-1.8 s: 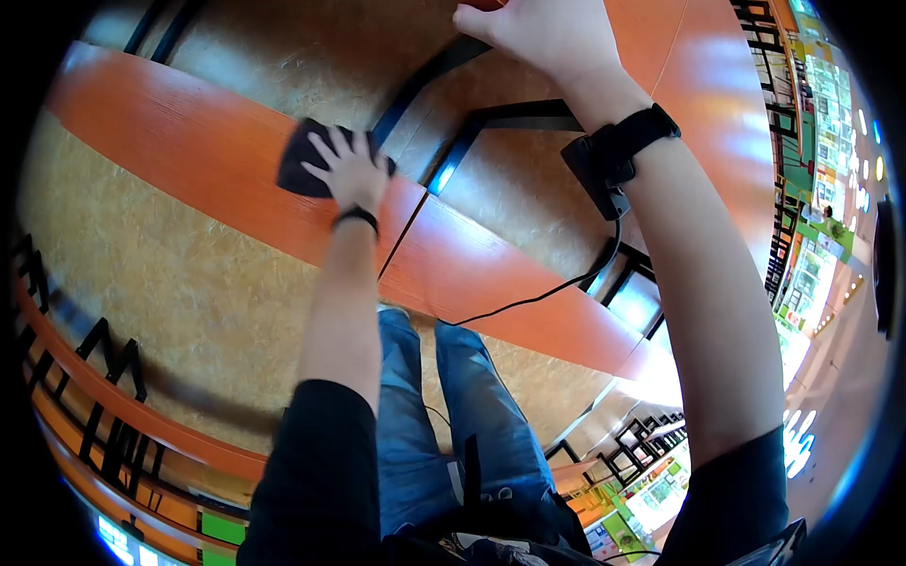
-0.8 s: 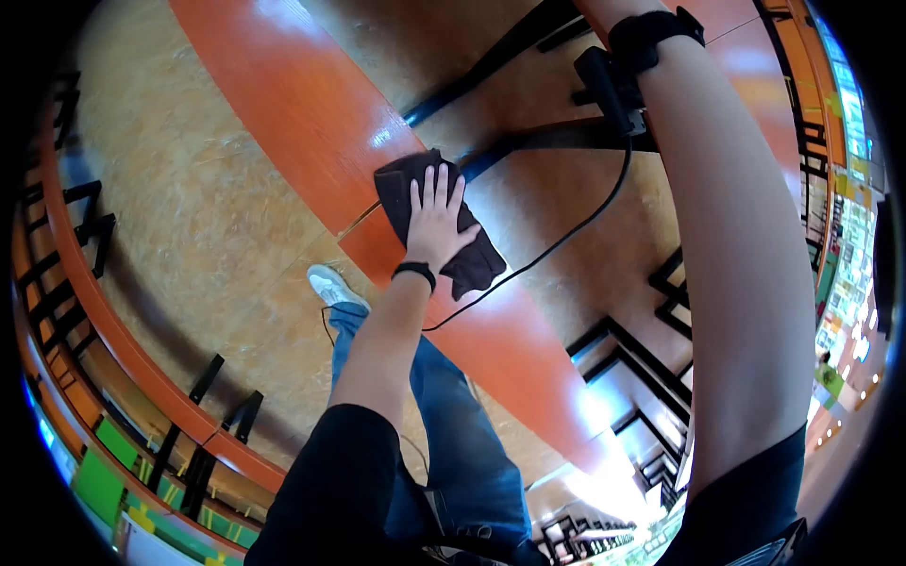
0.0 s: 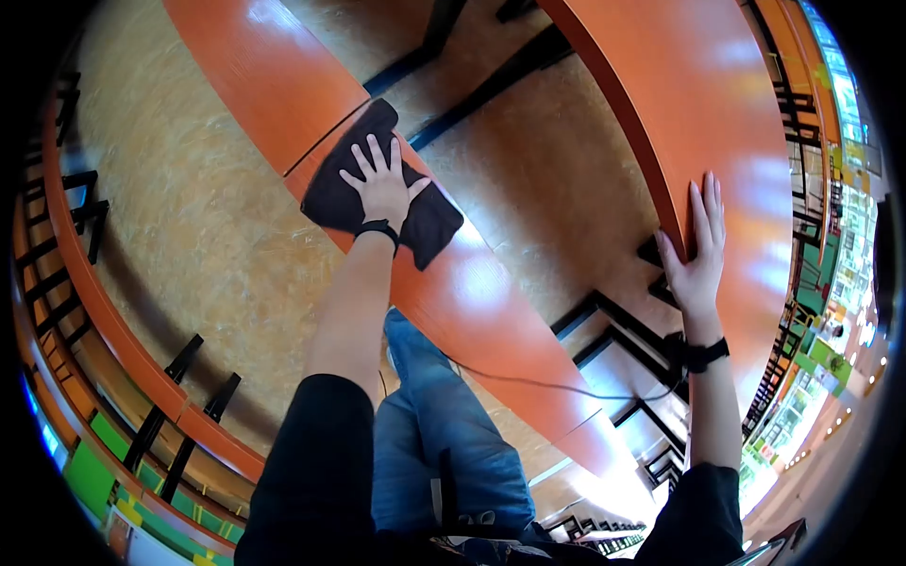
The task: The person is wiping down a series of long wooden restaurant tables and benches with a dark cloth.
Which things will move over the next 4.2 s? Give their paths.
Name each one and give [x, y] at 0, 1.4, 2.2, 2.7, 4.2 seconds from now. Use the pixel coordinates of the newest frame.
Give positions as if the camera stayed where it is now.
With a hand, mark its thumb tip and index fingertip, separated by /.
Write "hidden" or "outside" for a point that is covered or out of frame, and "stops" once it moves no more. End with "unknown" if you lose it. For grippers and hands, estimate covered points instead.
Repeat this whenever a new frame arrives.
dark cleaning cloth: [379, 188] [511, 360] [486, 288] [541, 380] [544, 341]
left hand: [429, 181]/[396, 140] [530, 382]/[536, 359] [521, 303]/[510, 270] [549, 398]/[564, 371] [572, 336]/[561, 317]
right hand: [665, 230]/[694, 177] [661, 213]/[686, 165] [663, 188]/[696, 142] [677, 308]/[716, 274] [694, 399]/[723, 380]

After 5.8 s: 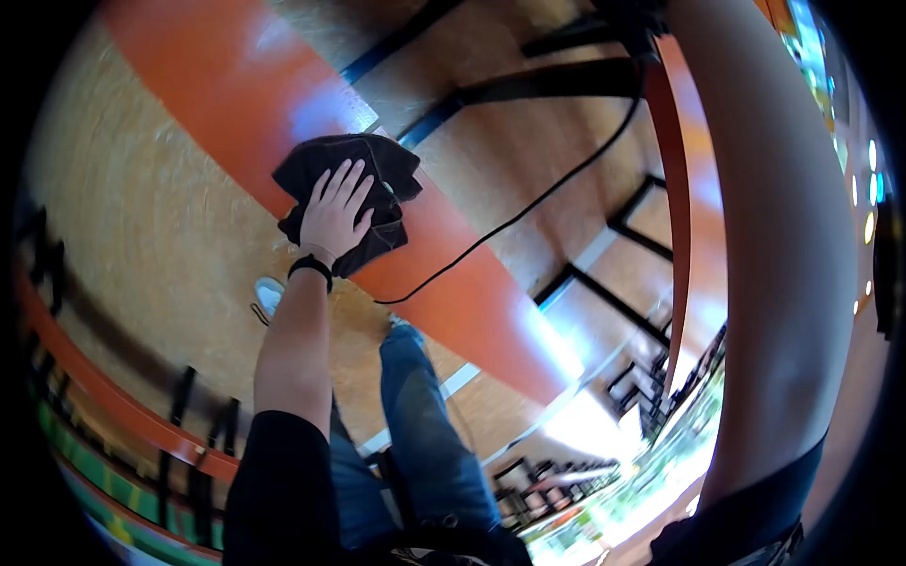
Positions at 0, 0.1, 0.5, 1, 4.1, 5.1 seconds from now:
dark cleaning cloth: hidden [350, 197] [351, 204] [487, 320] [528, 374] [552, 365]

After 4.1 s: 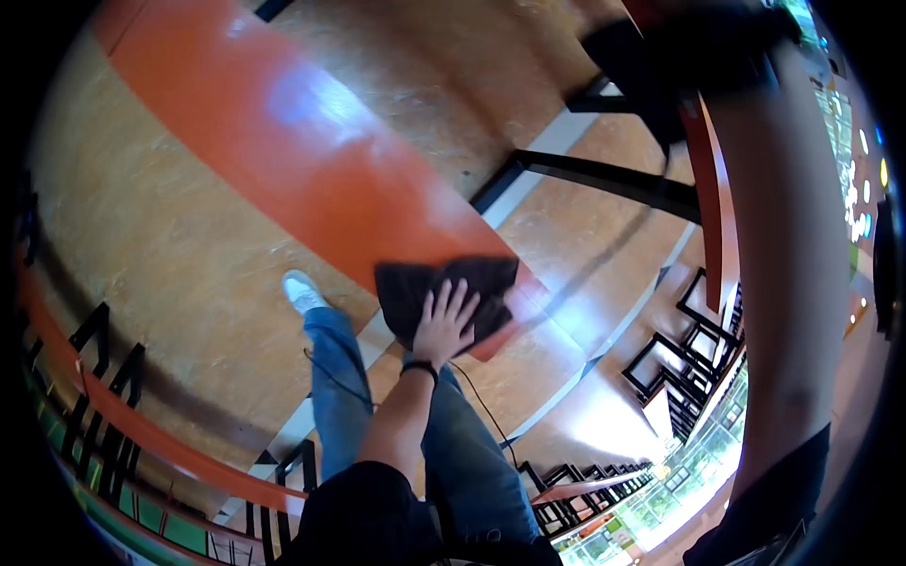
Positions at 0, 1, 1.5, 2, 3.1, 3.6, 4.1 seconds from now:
dark cleaning cloth: [444, 297] [476, 271] [428, 321] hidden [383, 365] hidden hidden
left hand: [481, 338]/[488, 308] [511, 296]/[513, 251] [418, 342]/[420, 331] [298, 466]/[297, 466] [390, 370]/[390, 351] [534, 388]/[532, 363] [614, 342]/[612, 327]

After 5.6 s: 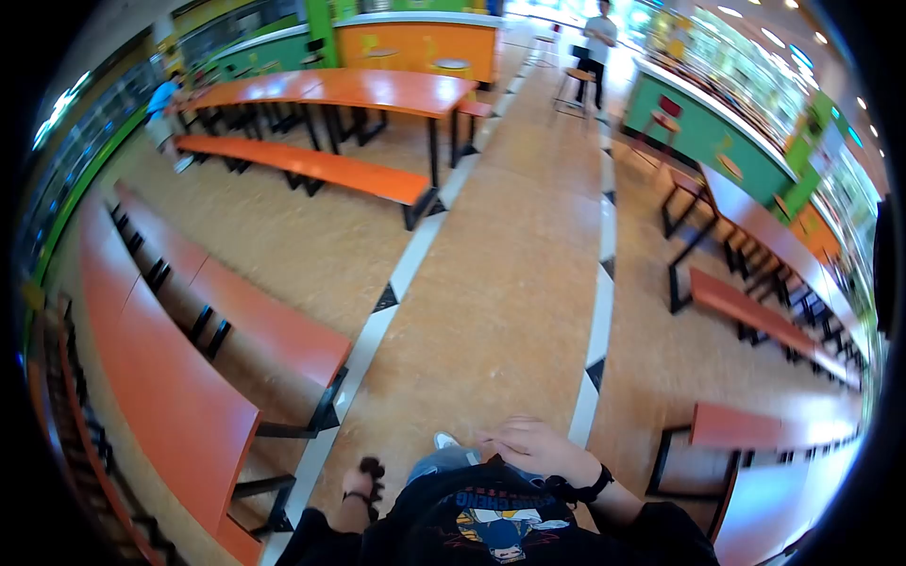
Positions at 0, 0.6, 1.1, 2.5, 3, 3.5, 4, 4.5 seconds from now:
dark cleaning cloth: [371, 481] [449, 280] [365, 244] [234, 231] [195, 254] [200, 271] [217, 271] [267, 299]
left hand: [372, 465]/[373, 465] [443, 287]/[441, 275] [360, 257]/[356, 254] [233, 237]/[228, 232] [205, 257]/[193, 255] [209, 268]/[202, 279] [225, 272]/[220, 283] [266, 299]/[272, 307]
right hand: [499, 446]/[479, 431] [460, 280]/[447, 277] [378, 225]/[368, 223] [242, 217]/[241, 221] [215, 243]/[218, 248] [199, 259]/[194, 266] [205, 275]/[209, 280] [215, 337]/[220, 346]

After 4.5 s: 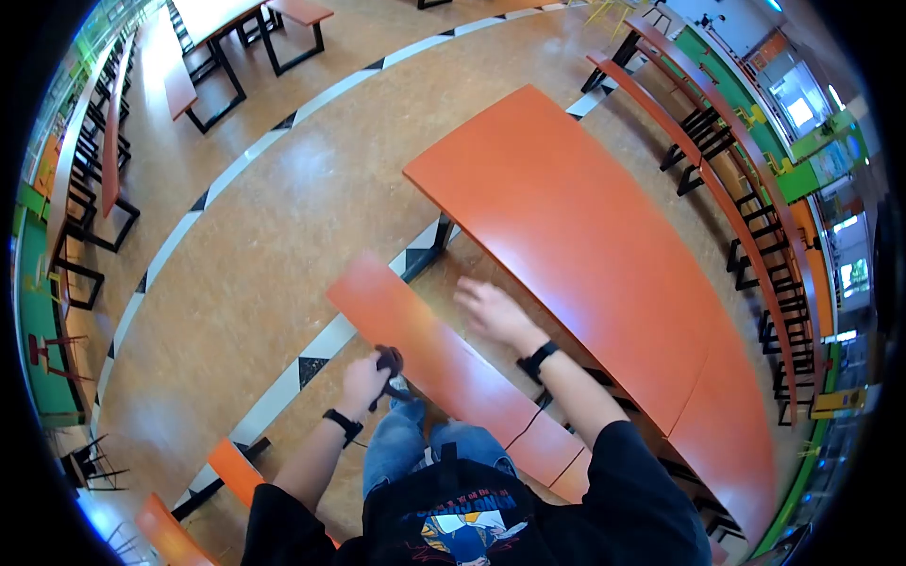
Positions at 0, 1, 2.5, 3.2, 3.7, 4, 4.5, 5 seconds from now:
dark cleaning cloth: [388, 368] [359, 281] [372, 274] [437, 364] [387, 300] [427, 370] [479, 431] [523, 412]
left hand: [387, 366]/[383, 354] [370, 274]/[346, 274] [389, 271]/[368, 257] [436, 376]/[445, 352] [404, 316]/[386, 292] [440, 391]/[429, 365] [487, 449]/[486, 428] [518, 420]/[530, 407]

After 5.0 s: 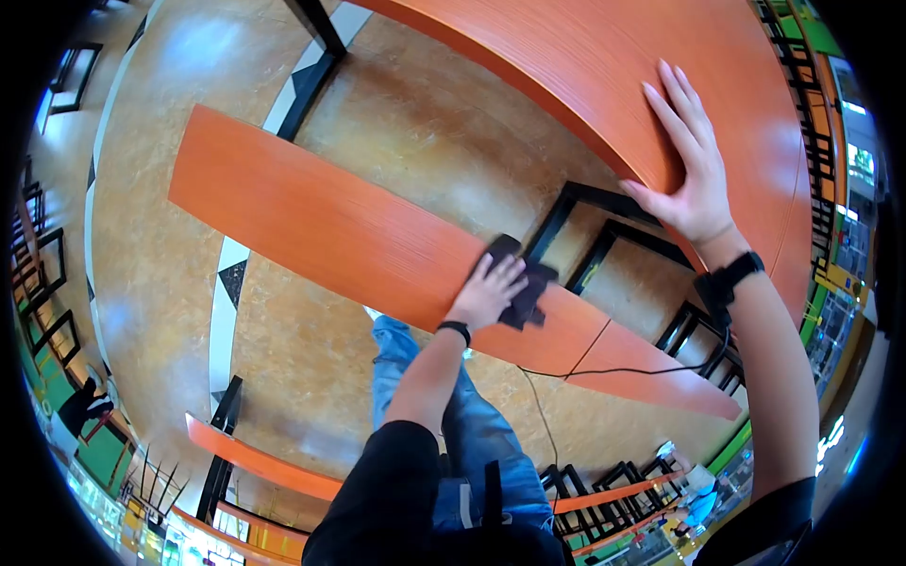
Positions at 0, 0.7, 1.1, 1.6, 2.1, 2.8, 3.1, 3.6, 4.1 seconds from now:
dark cleaning cloth: [512, 283] [232, 126] [283, 155] [376, 197] [467, 263] [558, 349] [507, 274] [530, 286] [584, 317]
left hand: [506, 299]/[523, 274] [257, 110]/[230, 99] [312, 140]/[282, 127] [408, 188]/[380, 167] [499, 274]/[476, 254] [566, 367]/[561, 342] [531, 282]/[496, 255] [562, 288]/[532, 269] [609, 326]/[591, 306]
right hand: [630, 174]/[647, 82] [648, 188]/[665, 97] [624, 187]/[643, 88] [611, 152]/[636, 63] [676, 298]/[673, 241] [705, 294]/[726, 263] [713, 298]/[728, 266] [712, 302]/[727, 270] [707, 281]/[734, 245]

